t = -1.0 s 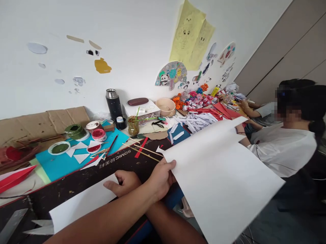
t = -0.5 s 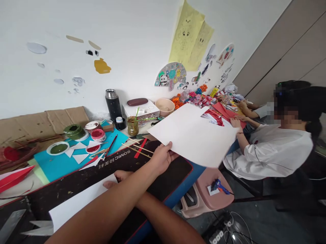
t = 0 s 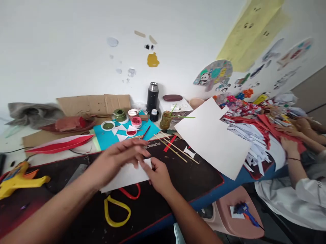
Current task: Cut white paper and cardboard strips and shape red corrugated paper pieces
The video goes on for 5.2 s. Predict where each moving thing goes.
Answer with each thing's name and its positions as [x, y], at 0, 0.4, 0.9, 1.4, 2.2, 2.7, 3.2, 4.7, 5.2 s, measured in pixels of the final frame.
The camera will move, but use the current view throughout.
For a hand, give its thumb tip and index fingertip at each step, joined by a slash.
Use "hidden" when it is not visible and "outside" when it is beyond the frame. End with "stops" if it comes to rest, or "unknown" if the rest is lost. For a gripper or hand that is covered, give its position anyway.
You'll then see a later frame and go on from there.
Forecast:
red corrugated strip with white back: [118, 169] [113, 164] [89, 140] [101, 145] [105, 150] [107, 149] [108, 150] [106, 155] [105, 154]
scissors with red and yellow handles: [113, 198] [113, 198] [107, 194] [135, 175] [153, 164] stops
left hand: [143, 149]/[146, 147] [103, 157]/[105, 152] [80, 141]/[75, 149] [90, 145]/[89, 152] [93, 150]/[95, 154] [87, 148]/[86, 157] [87, 147]/[85, 157] [91, 152]/[83, 164] [89, 151]/[84, 162]

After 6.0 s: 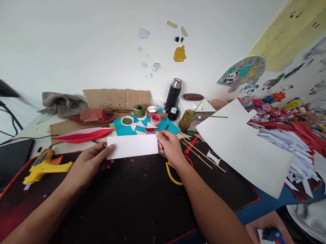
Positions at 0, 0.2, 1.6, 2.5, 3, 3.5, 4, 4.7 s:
red corrugated strip with white back: [132, 146] [132, 146] [130, 144] [126, 140] [131, 145] [136, 147] [129, 164] [127, 165]
left hand: [116, 145]/[112, 152] [116, 144]/[111, 152] [111, 142]/[107, 149] [107, 139]/[103, 151] [123, 152]/[111, 163] [127, 160]/[123, 165] [130, 160]/[134, 156] [132, 159]/[134, 154]
right hand: [155, 131]/[157, 139] [154, 131]/[156, 139] [153, 133]/[154, 139] [150, 136]/[151, 141] [153, 133]/[154, 139] [146, 138]/[152, 149] [134, 153]/[141, 159] [131, 157]/[138, 163]

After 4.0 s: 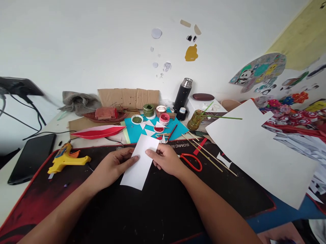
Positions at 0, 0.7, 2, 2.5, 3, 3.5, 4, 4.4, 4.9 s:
red corrugated strip with white back: [140, 161] [138, 162] [145, 158] [139, 148] [141, 148] [141, 147] [142, 147] [137, 142] [139, 150]
left hand: [142, 157]/[144, 154] [143, 156]/[144, 152] [148, 170]/[148, 157] [132, 145]/[125, 149] [139, 150]/[129, 156] [136, 151]/[129, 153] [137, 153]/[130, 151] [129, 150]/[128, 145] [125, 146]/[123, 129]
right hand: [145, 151]/[151, 157] [142, 155]/[148, 161] [153, 140]/[156, 149] [150, 142]/[152, 147] [149, 144]/[152, 149] [148, 143]/[152, 148] [149, 144]/[152, 148] [157, 136]/[149, 143] [157, 139]/[155, 139]

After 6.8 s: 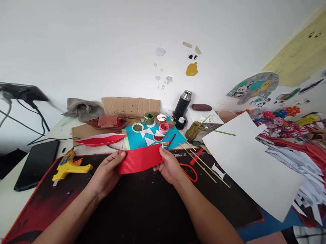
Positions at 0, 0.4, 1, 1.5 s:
right hand: [159, 147]/[154, 152] [156, 149]/[151, 156] [154, 151]/[148, 157] [151, 149]/[145, 154]

